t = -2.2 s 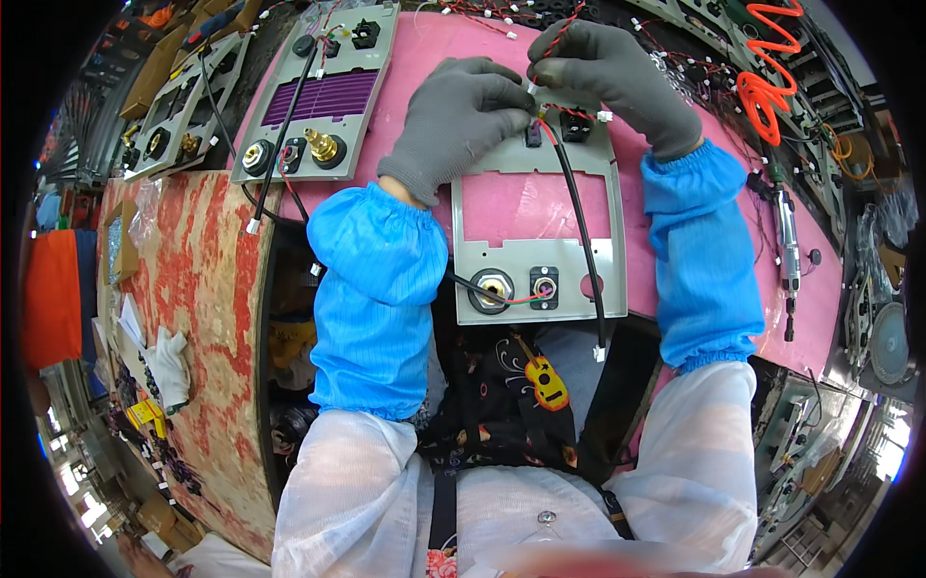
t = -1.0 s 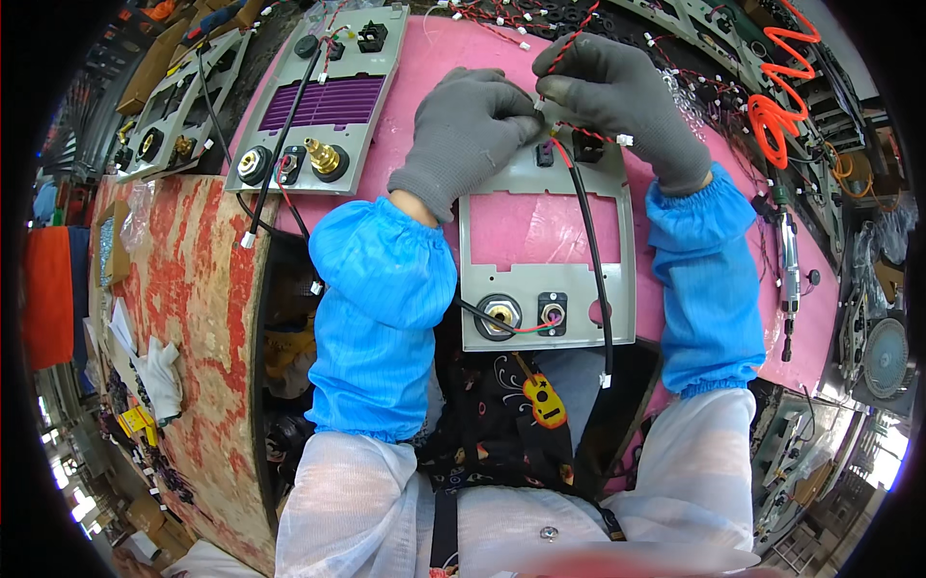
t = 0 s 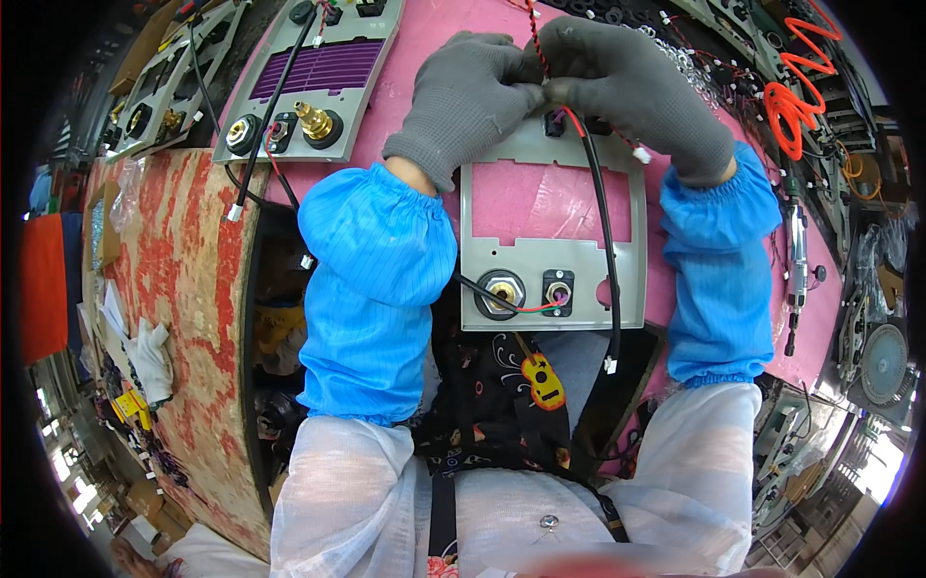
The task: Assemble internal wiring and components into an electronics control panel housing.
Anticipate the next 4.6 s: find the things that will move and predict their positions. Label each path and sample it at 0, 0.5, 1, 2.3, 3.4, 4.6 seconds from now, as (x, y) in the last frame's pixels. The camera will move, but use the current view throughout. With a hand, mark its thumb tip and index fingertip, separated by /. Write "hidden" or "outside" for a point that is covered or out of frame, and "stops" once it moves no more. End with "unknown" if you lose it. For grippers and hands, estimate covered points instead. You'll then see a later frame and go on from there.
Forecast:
twisted red-black wire with white connector: (535, 36) (536, 39) (613, 54) (568, 61) (516, 97) hidden
left hand: (534, 93)/(526, 72) (528, 105)/(522, 70) (539, 101)/(535, 75) (546, 98)/(540, 78) (528, 78)/(533, 69) (552, 134)/(577, 105)
right hand: (553, 89)/(539, 64) (546, 91)/(529, 54) (587, 82)/(582, 73) (570, 95)/(570, 92) (562, 97)/(558, 89) (547, 110)/(538, 97)

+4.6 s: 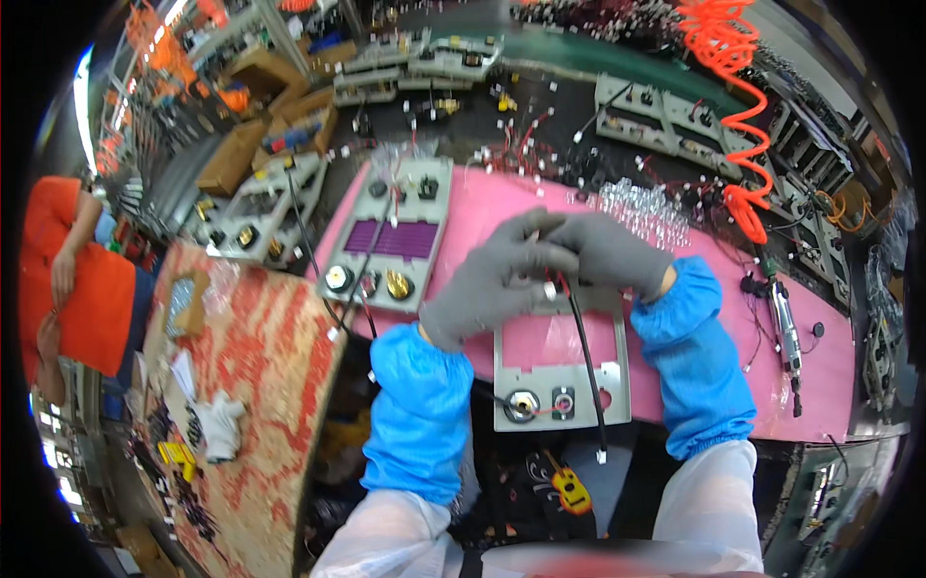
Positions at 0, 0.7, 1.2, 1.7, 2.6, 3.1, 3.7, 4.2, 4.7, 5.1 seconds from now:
gray metal control panel with black cable: (560, 351) (555, 343) (560, 344) (564, 346) (565, 348) (566, 335) (586, 316) (588, 316) (562, 346) (534, 343)
left hand: (552, 286)/(567, 262) (550, 237)/(550, 218) (562, 246)/(557, 225) (562, 246)/(556, 227) (562, 246)/(560, 226) (568, 232)/(562, 210) (584, 253)/(578, 232) (580, 251)/(570, 232) (568, 265)/(553, 250) (524, 259)/(529, 243)
right hand: (550, 267)/(545, 257) (560, 259)/(534, 227) (569, 249)/(560, 241) (569, 246)/(555, 237) (575, 248)/(552, 228) (581, 234)/(567, 212) (599, 200)/(587, 195) (581, 192)/(573, 192) (559, 214)/(560, 223) (517, 225)/(507, 219)

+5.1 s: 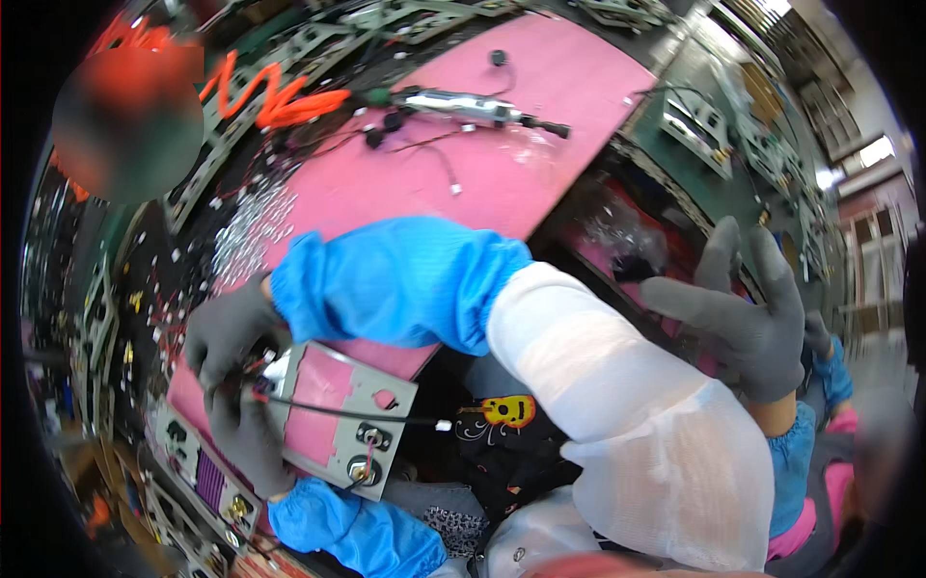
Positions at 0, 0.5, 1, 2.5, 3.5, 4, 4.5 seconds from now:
gray metal control panel with black cable: (330, 409) (327, 413) (317, 401) (310, 419) (310, 388) (316, 386) (306, 388)
twisted red-black wire with white connector: hidden hidden (209, 373) (220, 374) (187, 365) (195, 368) (183, 379)
gray metal control panel with brass fitting: hidden hidden (180, 177) (88, 179) (825, 262) (783, 289) (792, 314)
left hand: (246, 392)/(239, 374) (249, 397)/(239, 379) (262, 372)/(251, 360) (262, 385)/(251, 374) (241, 347)/(235, 333) (242, 351)/(238, 335) (235, 358)/(231, 344)
right hand: (215, 387)/(214, 384) (191, 377)/(198, 370) (223, 170)/(199, 160) (72, 153)/(76, 145) (848, 282)/(845, 260) (803, 321)/(808, 308) (810, 331)/(817, 328)

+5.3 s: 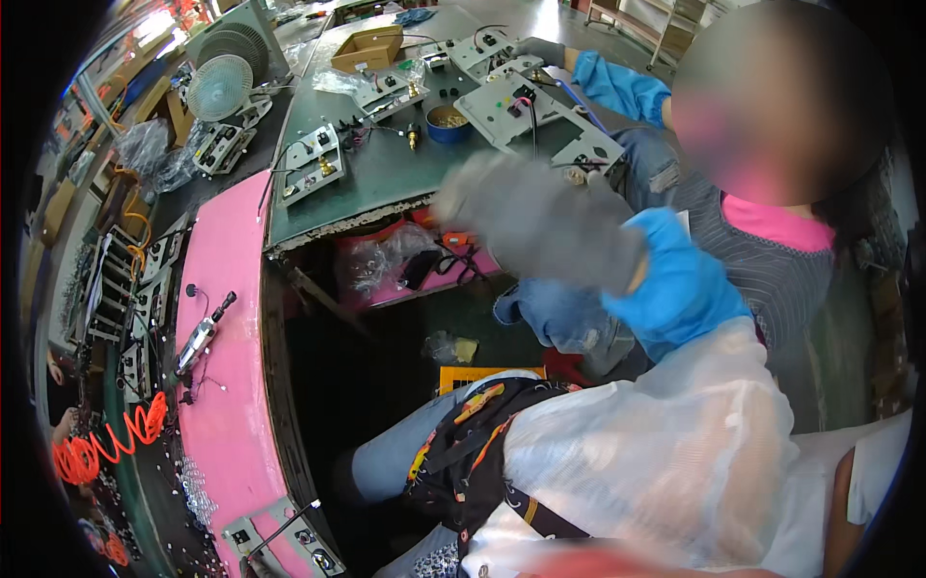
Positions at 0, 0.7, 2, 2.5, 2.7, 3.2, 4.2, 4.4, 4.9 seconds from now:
gray metal control panel with black cable: (282, 546) (278, 537) (273, 551) (273, 551) (281, 541) (279, 517) stops
twisted red-black wire with white connector: hidden hidden outside (225, 560) (225, 560) (225, 560) (225, 560) (225, 560) hidden
small purple-black switch with wire leads: hidden hidden hidden hidden hidden hidden (236, 515) (242, 559) (237, 554)
left hand: (248, 560)/(250, 554) (250, 550)/(245, 550) outside outside (276, 574)/outside (257, 554)/(242, 551) (238, 515)/(202, 524) (248, 558)/(232, 562) (246, 549)/(235, 557)
right hand: (494, 227)/(472, 203) (497, 293)/(487, 283) (226, 474)/(221, 478) (221, 470)/(220, 471) (226, 474)/(223, 477) (224, 464)/(217, 467) (223, 534)/(199, 521) (198, 537)/(193, 533) (199, 508)/(198, 507)

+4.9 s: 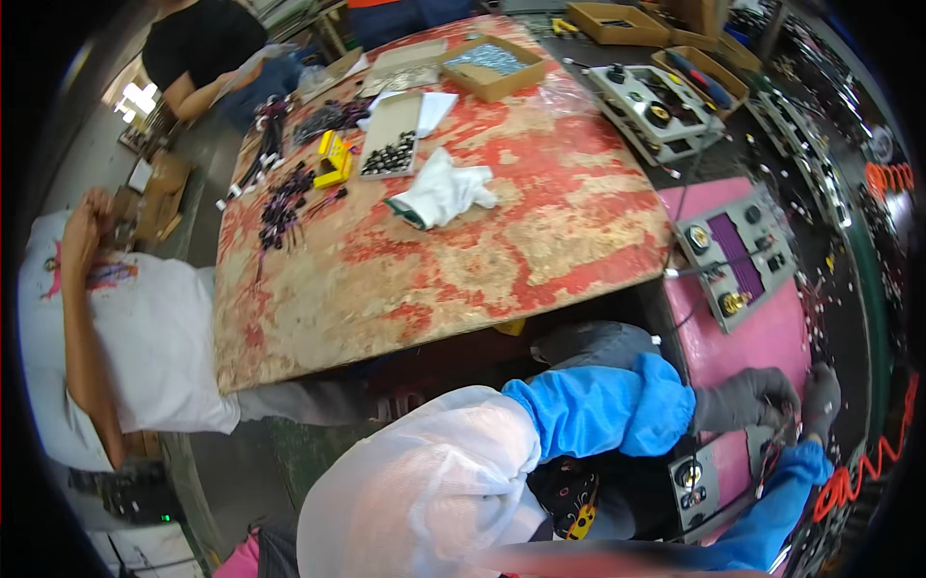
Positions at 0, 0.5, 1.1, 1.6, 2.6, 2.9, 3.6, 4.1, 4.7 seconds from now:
small purple-black switch with wire leads: (789, 412) (806, 368) (808, 359) (814, 360) (819, 362) (818, 360) (810, 361) (811, 358) (817, 369)
left hand: (776, 424)/(793, 403) (793, 386)/(805, 363) (798, 369)/(810, 355) (798, 367)/(815, 330) (801, 374)/(816, 338) (801, 371)/(816, 338) (793, 372)/(809, 338) (791, 368)/(805, 332) (797, 365)/(823, 347)
right hand: (814, 376)/(815, 373) (816, 363)/(813, 346) (820, 364)/(817, 346) (819, 373)/(822, 340) (820, 373)/(818, 352) (819, 375)/(818, 352) (812, 375)/(813, 354) (810, 369)/(808, 350) (809, 365)/(811, 345)

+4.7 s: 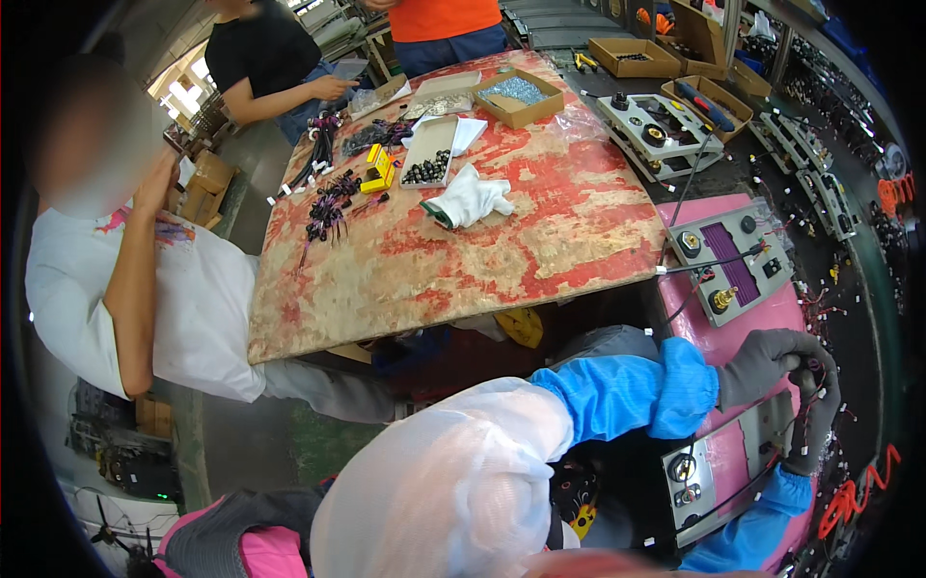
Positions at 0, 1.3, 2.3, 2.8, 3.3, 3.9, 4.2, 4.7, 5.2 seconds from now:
clear plastic bag: (344, 75) (344, 75) (344, 75) (344, 75) (344, 75) (353, 74) (396, 78) (406, 71) (442, 95)
left hand: (792, 367)/(818, 347) (452, 167)/(437, 133) (464, 157)/(441, 123) (465, 166)/(458, 142) (396, 135)/(394, 111) (428, 95)/(433, 76) (468, 89)/(466, 79) (491, 84)/(481, 75) (768, 358)/(792, 302)
right hand: (808, 370)/(810, 351) (798, 365)/(795, 351) (799, 367)/(798, 351) (795, 369)/(797, 352) (795, 369)/(794, 356) (794, 372)/(794, 356) (796, 367)/(796, 353) (791, 365)/(789, 351) (801, 367)/(799, 349)

